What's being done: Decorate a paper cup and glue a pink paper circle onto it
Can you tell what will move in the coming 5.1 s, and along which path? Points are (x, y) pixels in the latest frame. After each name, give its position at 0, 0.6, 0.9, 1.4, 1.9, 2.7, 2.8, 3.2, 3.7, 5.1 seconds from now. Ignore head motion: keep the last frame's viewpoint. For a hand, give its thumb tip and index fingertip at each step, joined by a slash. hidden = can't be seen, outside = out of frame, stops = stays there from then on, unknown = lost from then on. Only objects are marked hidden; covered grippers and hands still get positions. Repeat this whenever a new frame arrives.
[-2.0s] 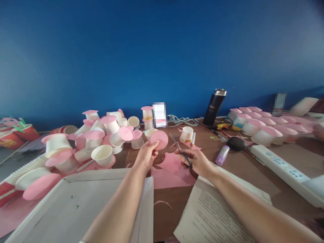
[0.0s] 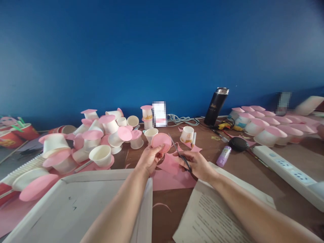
right hand: (176, 159)/(172, 155) (176, 158)/(173, 156) (176, 157)/(172, 156) (176, 157)/(173, 155) (176, 157)/(174, 156) (173, 164)/(170, 160) stops

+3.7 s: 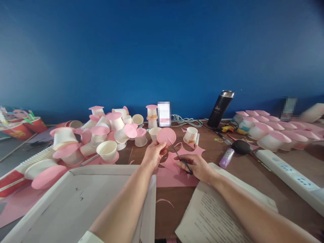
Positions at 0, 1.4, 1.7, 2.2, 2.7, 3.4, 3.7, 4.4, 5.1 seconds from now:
left hand: (168, 142)/(165, 142) (171, 144)/(169, 145) (171, 144)/(169, 145) (171, 144)/(170, 145) (171, 144)/(170, 145) (169, 142)/(165, 145) (168, 142)/(165, 146) (162, 138)/(158, 144) (167, 142)/(164, 146)
right hand: (177, 163)/(174, 160) (177, 163)/(174, 157) (177, 162)/(174, 157) (177, 162)/(174, 157) (177, 162)/(175, 158) (176, 163)/(174, 159) (177, 161)/(175, 160) (181, 161)/(189, 160) (184, 163)/(186, 162)

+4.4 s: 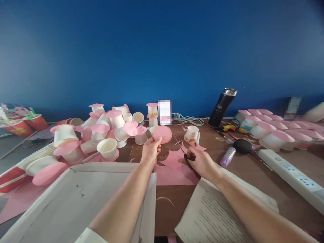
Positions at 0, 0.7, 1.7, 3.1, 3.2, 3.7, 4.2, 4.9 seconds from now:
pink paper circle: (163, 134) (169, 139) (172, 142) (173, 144) (173, 144) (176, 150) (175, 157) hidden
black-handled scissors: (186, 157) (184, 157) (184, 159) (184, 159) (183, 159) (186, 155) (179, 142) (179, 142)
purple glue stick: (228, 156) (228, 156) (228, 156) (202, 154) (197, 164) (193, 156) (198, 149) (189, 142)
purple glue stick cap: (224, 163) (224, 163) hidden (210, 168) (209, 177) (197, 169) (196, 160) (183, 154)
left hand: (162, 137)/(158, 143) (168, 140)/(165, 144) (171, 143)/(167, 146) (173, 147)/(169, 151) (172, 147)/(168, 151) (175, 153)/(172, 153) (173, 153)/(169, 150) (188, 159)/(184, 158)
right hand: (181, 159)/(189, 159) (184, 161)/(186, 160) (202, 140)/(199, 141) (196, 151)/(190, 146) (190, 162)/(184, 158) (187, 151)/(186, 148) (195, 140)/(194, 138) (185, 148)/(184, 149)

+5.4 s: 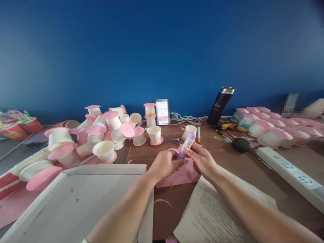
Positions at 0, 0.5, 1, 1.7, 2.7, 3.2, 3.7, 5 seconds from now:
purple glue stick: (187, 144) (186, 150) (180, 149) (188, 146) (190, 164) (187, 173) (185, 170) (182, 167)
purple glue stick cap: (181, 155) (187, 164) (190, 149) (198, 142) (177, 150) (177, 162) (176, 159) (174, 160)
left hand: (187, 160)/(181, 164) (179, 147)/(176, 141) (170, 142)/(169, 149) (180, 148)/(177, 158) (183, 149)/(181, 152) (176, 146)/(173, 156) (177, 147)/(174, 158) (174, 144)/(170, 159)
right hand: (185, 148)/(181, 148) (187, 149)/(181, 151) (187, 148)/(181, 148) (188, 145)/(187, 148) (187, 154)/(182, 167) (177, 169)/(184, 177) (174, 168)/(183, 173) (173, 166)/(182, 170)

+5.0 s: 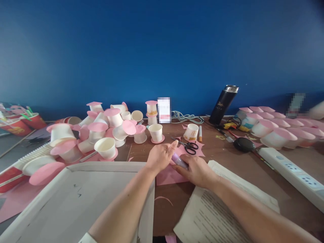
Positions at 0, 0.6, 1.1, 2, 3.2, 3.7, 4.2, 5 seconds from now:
purple glue stick: (183, 165) (185, 171) (185, 154) (190, 148) (192, 163) (191, 158) (189, 156) (189, 154)
purple glue stick cap: (175, 158) (176, 158) (185, 141) (192, 137) (164, 154) (163, 151) (162, 149) hidden
left hand: (176, 142)/(172, 157) (175, 142)/(171, 157) (173, 140)/(174, 150) (186, 150)/(182, 158) (165, 137)/(163, 151) (162, 146)/(157, 150) (164, 139)/(163, 146) (161, 144)/(161, 145)
right hand: (175, 164)/(184, 168) (175, 167)/(182, 175) (183, 149)/(179, 159) (189, 144)/(183, 151) (187, 155)/(189, 168) (187, 152)/(180, 154) (183, 155)/(180, 150) (183, 154)/(183, 152)

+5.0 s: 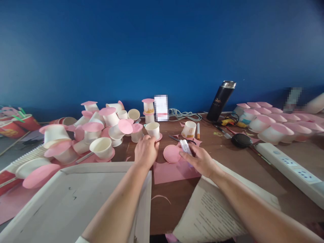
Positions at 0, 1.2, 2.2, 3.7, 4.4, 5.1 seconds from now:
purple glue stick: (187, 152) (183, 156) (185, 156) (177, 154) stops
left hand: (158, 143)/(158, 143) (170, 163)/(169, 158) (175, 155)/(172, 162) (169, 152)/(167, 160) stops
right hand: (181, 152)/(181, 150) (178, 159)/(183, 161) (179, 156)/(181, 159) (176, 158)/(175, 154) (175, 156)/(173, 151) (176, 155)/(174, 152)

